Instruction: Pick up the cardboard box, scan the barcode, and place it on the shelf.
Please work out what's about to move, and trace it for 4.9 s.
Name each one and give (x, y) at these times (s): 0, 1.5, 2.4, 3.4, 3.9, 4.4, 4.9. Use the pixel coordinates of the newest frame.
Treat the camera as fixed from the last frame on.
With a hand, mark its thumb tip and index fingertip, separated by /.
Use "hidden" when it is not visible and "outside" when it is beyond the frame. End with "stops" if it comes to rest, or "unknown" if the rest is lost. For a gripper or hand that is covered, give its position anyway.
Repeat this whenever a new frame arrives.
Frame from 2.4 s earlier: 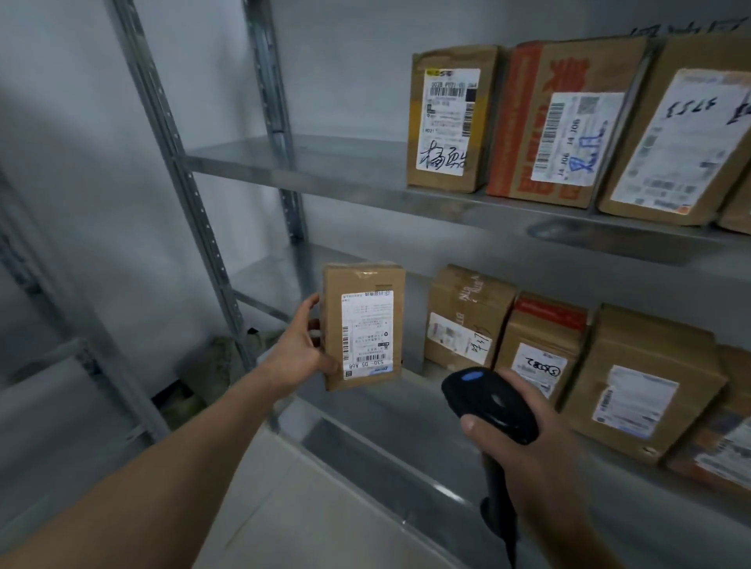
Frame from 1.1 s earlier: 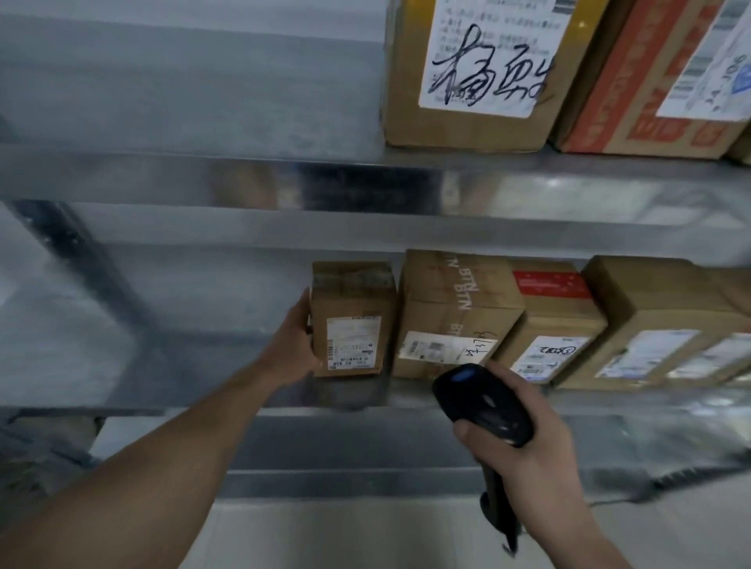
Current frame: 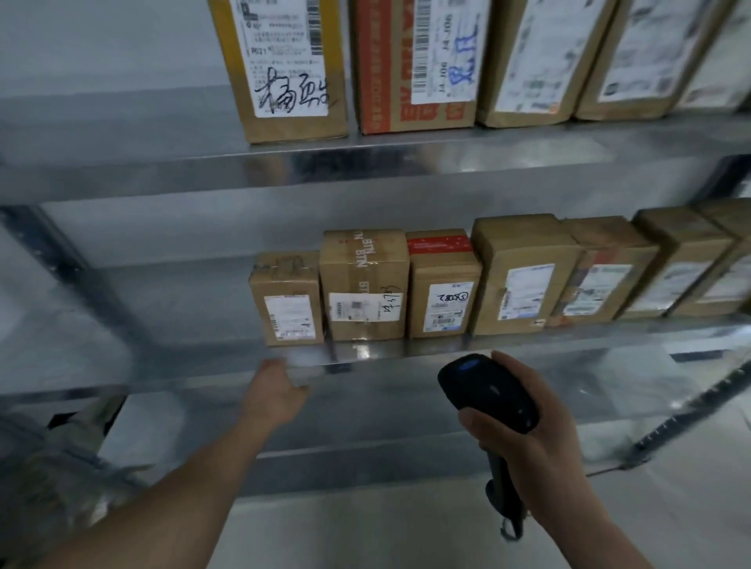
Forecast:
black barcode scanner: (490, 402) hidden hidden outside outside outside outside
left hand: (306, 388)/(291, 371) outside outside outside outside outside outside

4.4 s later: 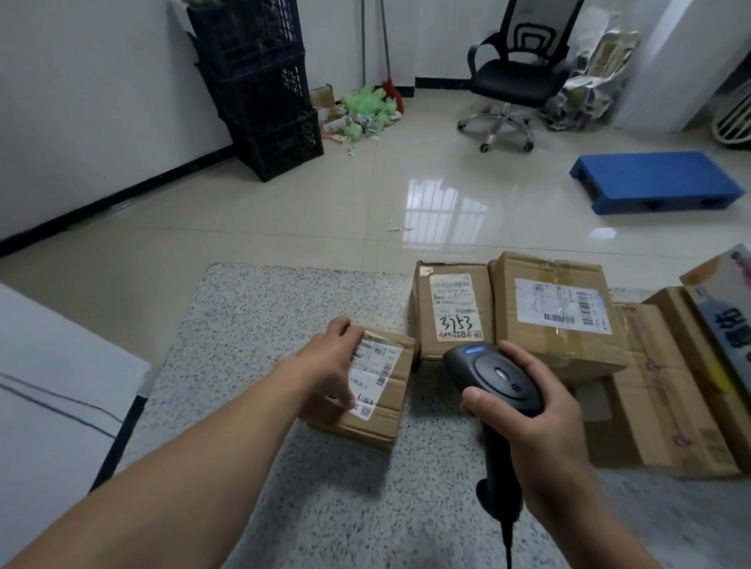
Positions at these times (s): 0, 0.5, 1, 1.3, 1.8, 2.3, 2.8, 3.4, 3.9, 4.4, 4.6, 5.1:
black barcode scanner: (496, 395) (513, 483) outside outside outside outside outside outside outside hidden hidden hidden
square cardboard box with yellow-marked label: (364, 385) (347, 434) (394, 459) (441, 495) (444, 502) (513, 544) outside (460, 547) (313, 516) (255, 530) (248, 524) (238, 531)
left hand: (351, 406)/(359, 325) (343, 473)/(294, 416) (372, 497)/(330, 449) (411, 506)/(371, 438) outside/(400, 463) outside/(467, 484) outside outside/(394, 484) outside/(221, 485) outside/(149, 503) outside/(144, 497) outside/(131, 506)
right hand: (468, 403)/(491, 346) (480, 506)/(497, 416) outside/(586, 481) outside/(650, 492) outside/(739, 559) outside outside outside outside unknown

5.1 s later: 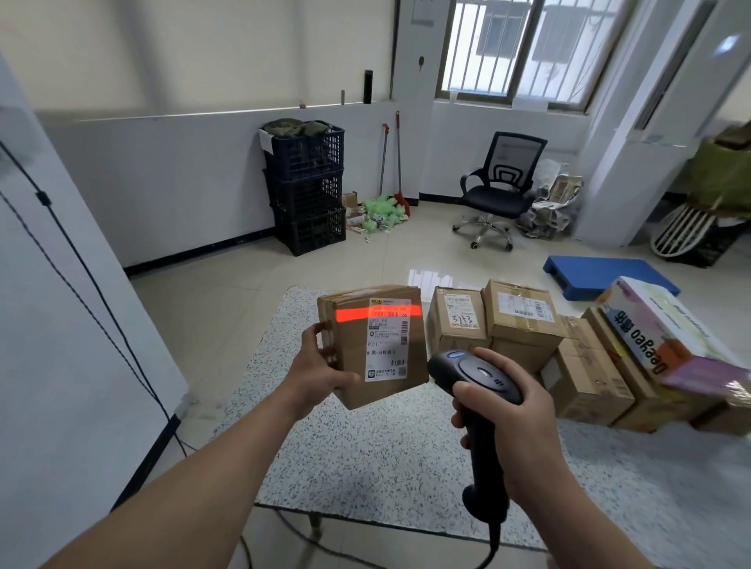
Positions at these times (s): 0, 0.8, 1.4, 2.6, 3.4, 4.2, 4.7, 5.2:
black barcode scanner: (478, 393) (483, 404) (472, 413) hidden hidden hidden hidden hidden
square cardboard box with yellow-marked label: (374, 345) (373, 346) (352, 363) hidden hidden hidden hidden hidden
left hand: (357, 384)/(333, 325) (359, 385)/(331, 328) (333, 395)/(303, 347) unknown
right hand: (454, 397)/(467, 349) (461, 408)/(473, 359) (446, 423)/(461, 361) unknown

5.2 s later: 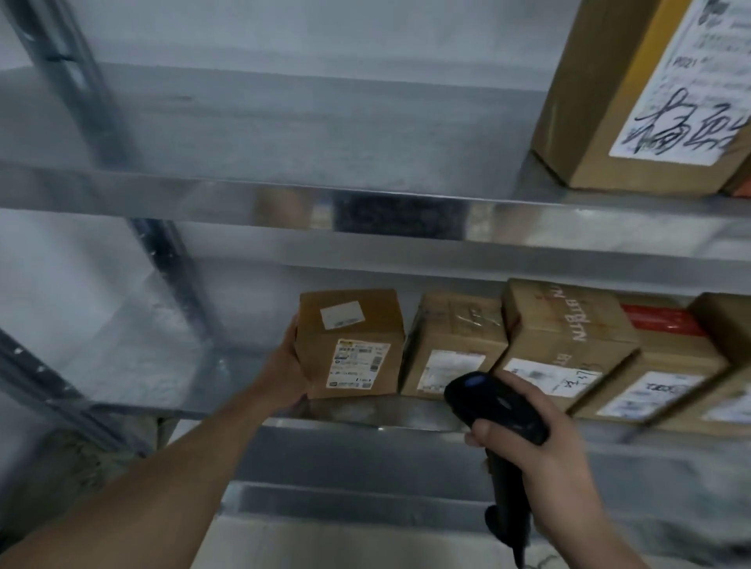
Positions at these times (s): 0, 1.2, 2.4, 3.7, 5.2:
black barcode scanner: (498, 419) outside hidden hidden hidden
left hand: (327, 382)/(314, 320) (376, 463)/(349, 432) outside unknown
right hand: (479, 435)/(492, 369) outside/(651, 538) unknown

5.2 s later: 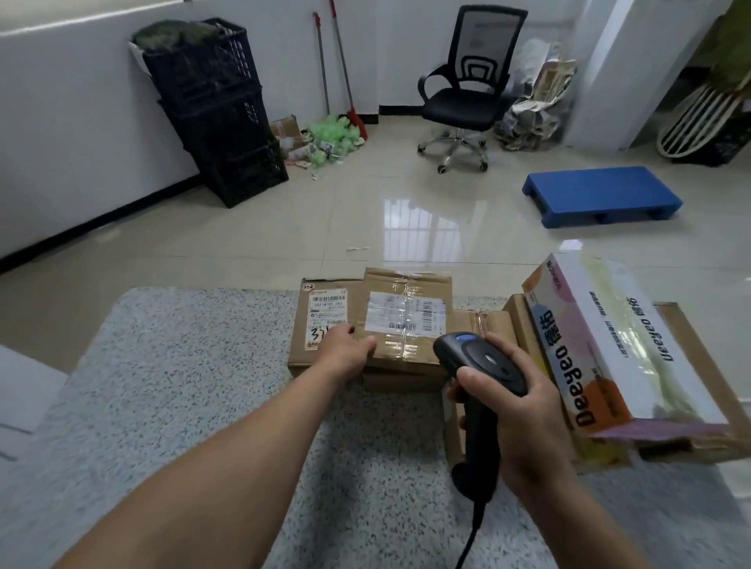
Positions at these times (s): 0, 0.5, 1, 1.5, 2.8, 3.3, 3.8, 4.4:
black barcode scanner: (480, 379) (379, 423) (156, 565) outside outside outside outside hidden
flat taped cardboard box: (405, 319) (317, 355) (97, 508) (131, 567) outside outside outside outside
left hand: (376, 338)/(361, 329) (276, 380)/(273, 346) (72, 500)/(92, 452) outside/(101, 495) outside/(110, 532) outside/(96, 566) outside outside
right hand: (463, 379)/(477, 335) (345, 431)/(383, 364) (126, 566)/(163, 491) outside/(145, 533) outside outside outside unknown

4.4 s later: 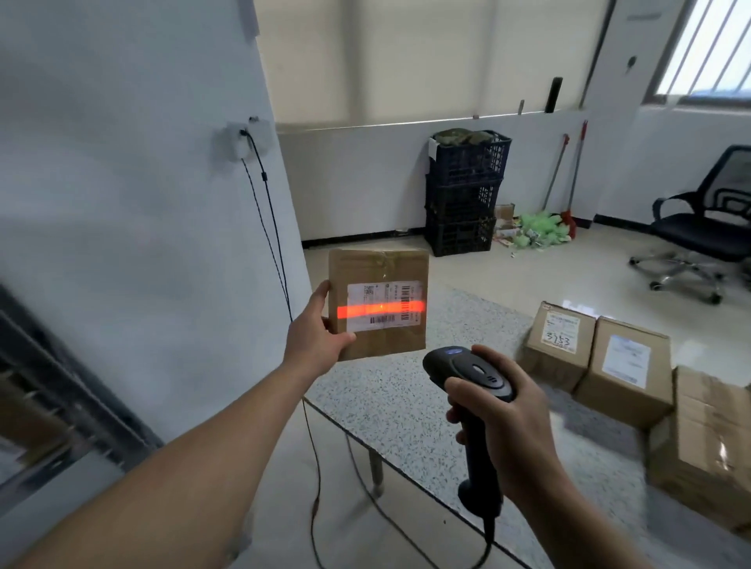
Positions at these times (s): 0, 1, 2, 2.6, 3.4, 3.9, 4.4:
black barcode scanner: (471, 389) (224, 472) (255, 505) (230, 556) outside outside outside
flat taped cardboard box: (379, 303) (197, 322) (166, 358) (89, 384) (6, 432) (5, 410) outside
left hand: (355, 332)/(328, 277) (144, 331)/(151, 269) (113, 326)/(135, 271) (7, 349)/(43, 278) outside outside outside
right hand: (447, 393)/(464, 348) (163, 517)/(236, 395) (208, 552)/(203, 476) outside/(207, 473) outside/(169, 514) outside/(186, 486) outside

